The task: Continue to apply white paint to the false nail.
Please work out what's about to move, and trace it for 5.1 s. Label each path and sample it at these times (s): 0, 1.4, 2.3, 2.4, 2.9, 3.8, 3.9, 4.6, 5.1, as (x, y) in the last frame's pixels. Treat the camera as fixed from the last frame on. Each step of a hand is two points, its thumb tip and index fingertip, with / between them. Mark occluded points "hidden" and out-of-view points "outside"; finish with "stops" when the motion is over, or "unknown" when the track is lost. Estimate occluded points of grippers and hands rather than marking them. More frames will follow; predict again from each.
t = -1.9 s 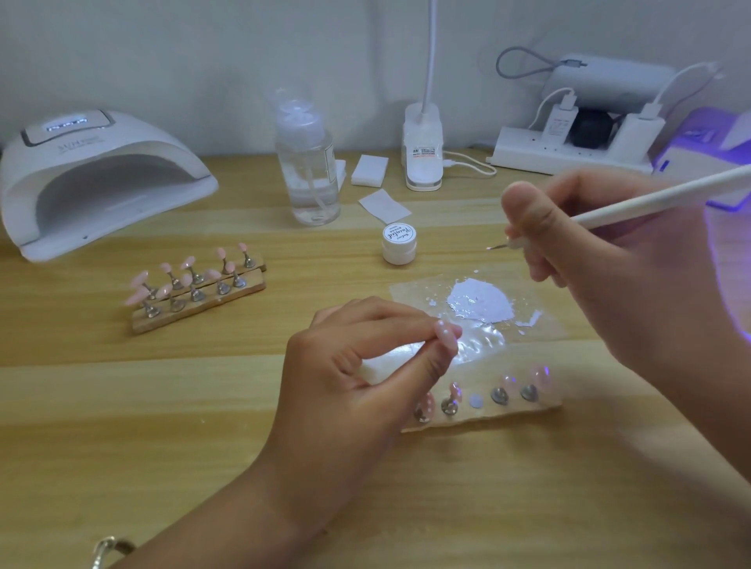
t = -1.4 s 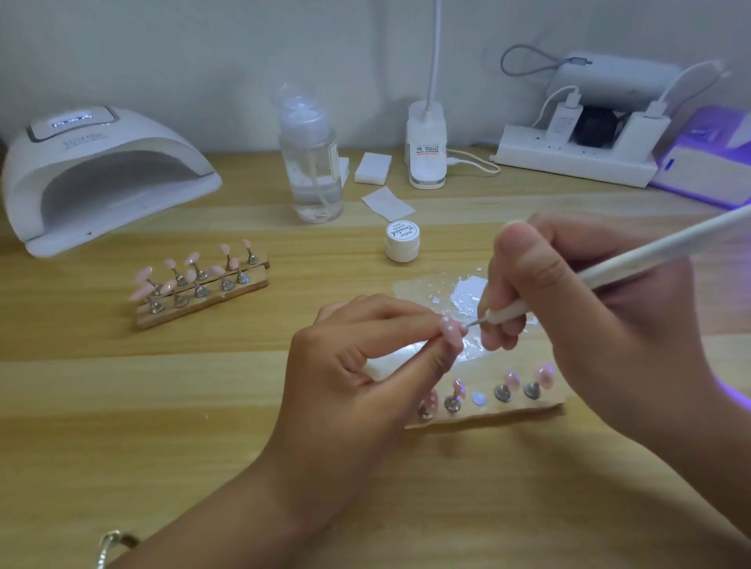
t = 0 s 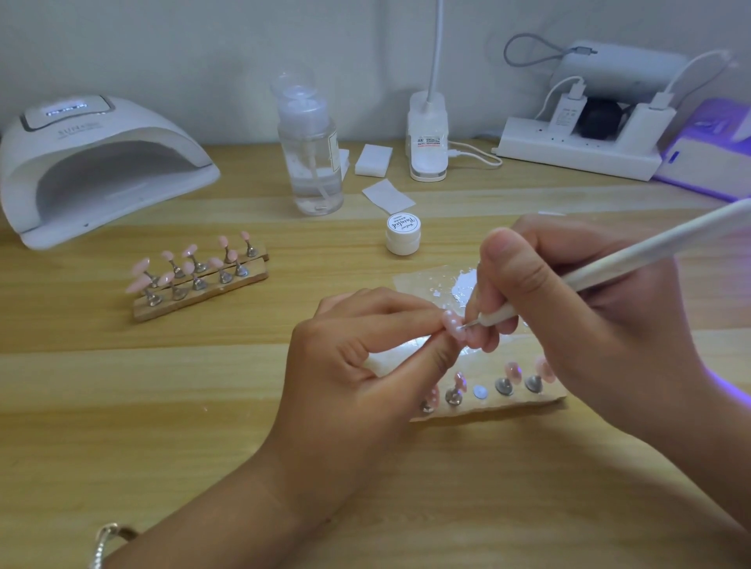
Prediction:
white dotting tool: (622, 263) (690, 183) (623, 226) (605, 230) (561, 255) (594, 266) (575, 275) (563, 283) (564, 280)
pink false nail on metal stand: (455, 326) (499, 386) (450, 391) stops
pink false nail on metal stand: (509, 378) (509, 378) (509, 378) (509, 378) (489, 396) (433, 322) (437, 325) stops
left hand: (466, 329)/(482, 327) (518, 389)/(505, 383) (482, 417)/(468, 376) (495, 414)/(486, 376) (493, 376)/(478, 402) (444, 328)/(447, 322) (446, 334)/(449, 328) stops
right hand: (481, 230)/(490, 306) (564, 150)/(560, 222) (540, 205)/(541, 265) (523, 212)/(529, 268) (504, 220)/(500, 280) (474, 234)/(482, 289) (469, 247)/(470, 301) (460, 258)/(455, 308) (464, 253)/(462, 306)

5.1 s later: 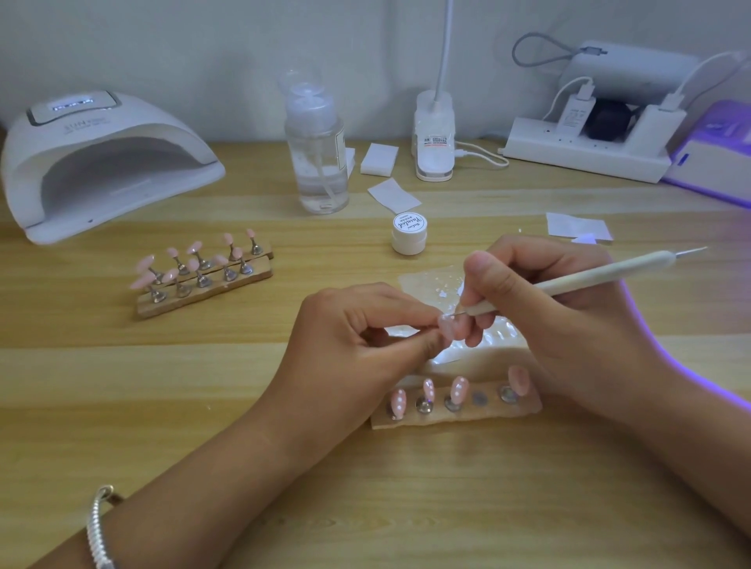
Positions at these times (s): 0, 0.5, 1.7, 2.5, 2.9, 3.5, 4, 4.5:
white dotting tool: (577, 282) (631, 228) (615, 275) (603, 283) (603, 283) (618, 267) (586, 253) (595, 247)
pink false nail on metal stand: (447, 326) (439, 324) (451, 313) (451, 315) (450, 316) (451, 316) (436, 312) (436, 320)
left hand: (453, 334)/(461, 329) (443, 328)/(447, 324) (450, 325)/(457, 315) (456, 324)/(462, 312) (455, 325)/(462, 313) (452, 324)/(460, 312) (440, 319)/(443, 317) (439, 325)/(445, 319)
right hand: (476, 253)/(472, 306) (524, 199)/(535, 239) (489, 233)/(499, 291) (483, 243)/(485, 299) (481, 241)/(486, 301) (482, 230)/(507, 296) (512, 217)/(507, 265) (522, 209)/(511, 262)

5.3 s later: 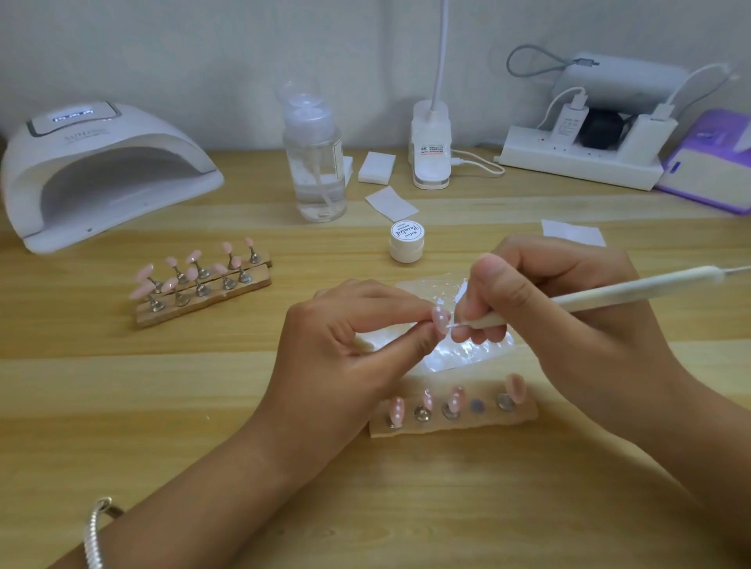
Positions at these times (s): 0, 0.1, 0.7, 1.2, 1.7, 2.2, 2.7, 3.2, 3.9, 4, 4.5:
white dotting tool: (598, 297) (598, 297) (594, 297) (611, 276) (634, 291) (627, 294) (623, 294) (620, 294) stops
pink false nail on metal stand: (440, 320) (441, 320) (440, 319) (440, 318) (475, 345) (507, 413) (499, 403) (483, 394) stops
left hand: (443, 326)/(446, 318) (441, 327)/(448, 317) (441, 326)/(449, 313) (441, 325)/(446, 315) (486, 346)/(491, 336) (527, 401)/(512, 408) (516, 396)/(500, 402) (505, 402)/(491, 398) (502, 410)/(482, 398) (491, 407)/(475, 405) (483, 397)/(475, 404)
right hand: (480, 251)/(473, 315) (480, 251)/(470, 312) (472, 257)/(463, 312) (491, 234)/(489, 296) (533, 230)/(524, 283) (527, 236)/(519, 286) (524, 238)/(519, 286) stops

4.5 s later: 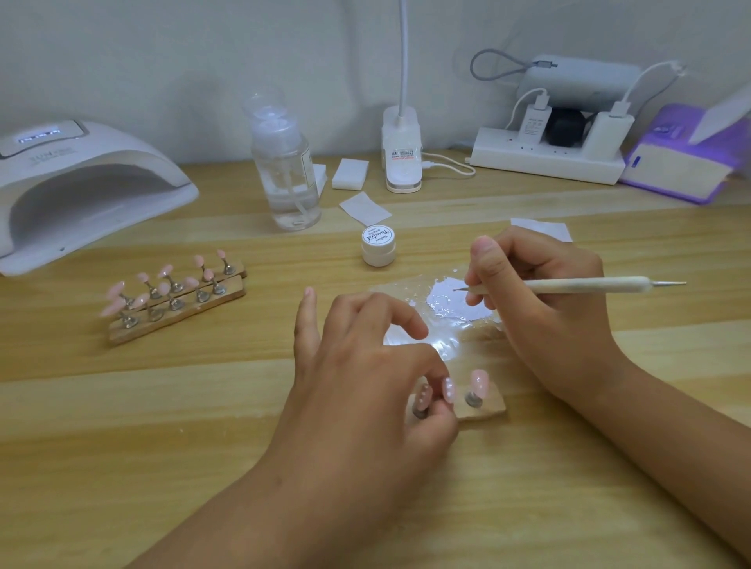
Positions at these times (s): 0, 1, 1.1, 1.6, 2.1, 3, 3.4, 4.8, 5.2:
white dotting tool: (569, 285) (565, 285) (568, 278) (522, 260) (543, 258) (499, 292) (497, 295) (508, 293) (560, 245)
pink false nail on metal stand: (478, 385) (487, 395) (492, 400) (371, 303) (401, 329) (405, 344) stops
left hand: (448, 394)/(443, 401) (480, 385)/(459, 405) (484, 385)/(465, 406) (379, 313)/(380, 311) (407, 337)/(410, 330) (407, 358)/(413, 344) stops
right hand: (476, 239)/(475, 285) (477, 237)/(476, 287) (480, 232)/(479, 282) (477, 219)/(460, 267) (497, 215)/(473, 276) (435, 258)/(423, 319) (430, 262)/(422, 320) (447, 249)/(431, 310) (512, 202)/(479, 257)

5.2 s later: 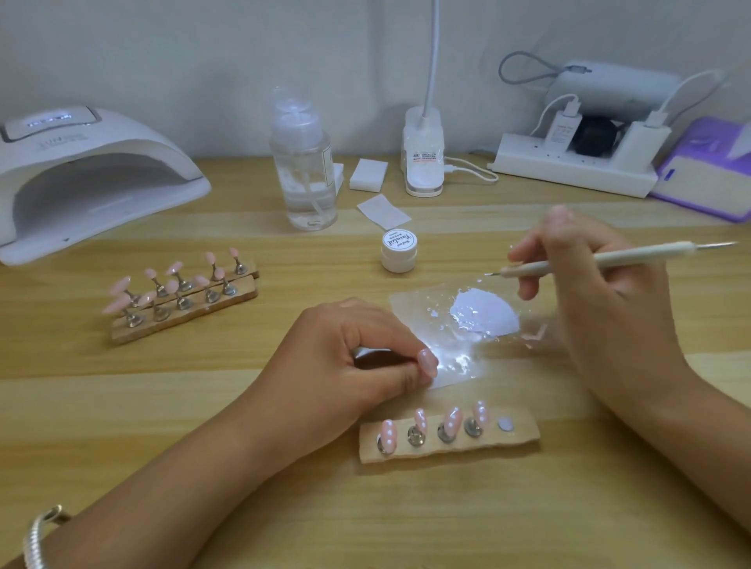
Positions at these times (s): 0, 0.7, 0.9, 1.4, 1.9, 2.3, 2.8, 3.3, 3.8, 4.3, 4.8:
white dotting tool: (610, 259) (583, 262) (637, 259) (561, 301) (537, 312) (536, 311) (534, 311) (537, 310) (608, 263) (584, 267) (544, 308)
right hand: (556, 211)/(516, 268) (534, 222)/(513, 283) (585, 204)/(541, 248) (489, 260)/(475, 321) (462, 275)/(456, 337) (459, 278)/(456, 338) (458, 286)/(452, 340) (471, 274)/(458, 334) (528, 223)/(526, 278) (515, 236)/(518, 287) (477, 277)/(477, 333)

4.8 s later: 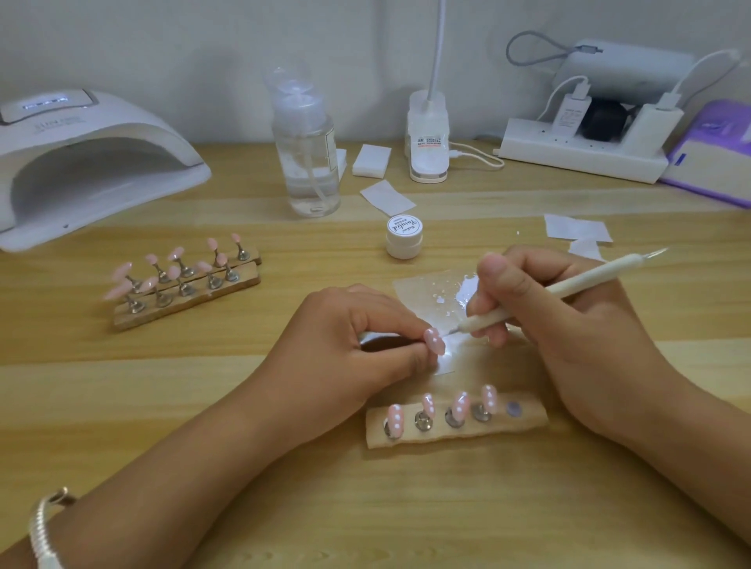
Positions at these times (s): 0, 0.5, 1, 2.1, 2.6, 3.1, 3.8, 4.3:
white dotting tool: (556, 291) (549, 295) (548, 296) (616, 275) (740, 166) (632, 240) (648, 167) (545, 266)
pink false nail on metal stand: (434, 341) (433, 341) (433, 340) (429, 330) (433, 323) (435, 323) (438, 307) (429, 299)
small crumpled white wipe: (586, 250) (586, 250) (586, 250) (586, 250) (586, 250) (600, 242) (558, 177) (444, 282)
left hand: (437, 355)/(444, 345) (435, 354)/(444, 346) (432, 355)/(440, 343) (440, 337)/(446, 327) (432, 336)/(443, 326) (438, 337)/(444, 332) (435, 309)/(442, 313) (433, 303)/(441, 316)
right hand: (488, 259)/(486, 318) (471, 264)/(485, 323) (471, 268)/(480, 325) (544, 221)/(530, 280) (700, 105)/(629, 144) (570, 263)/(579, 249) (522, 208)/(558, 175) (437, 284)/(470, 275)

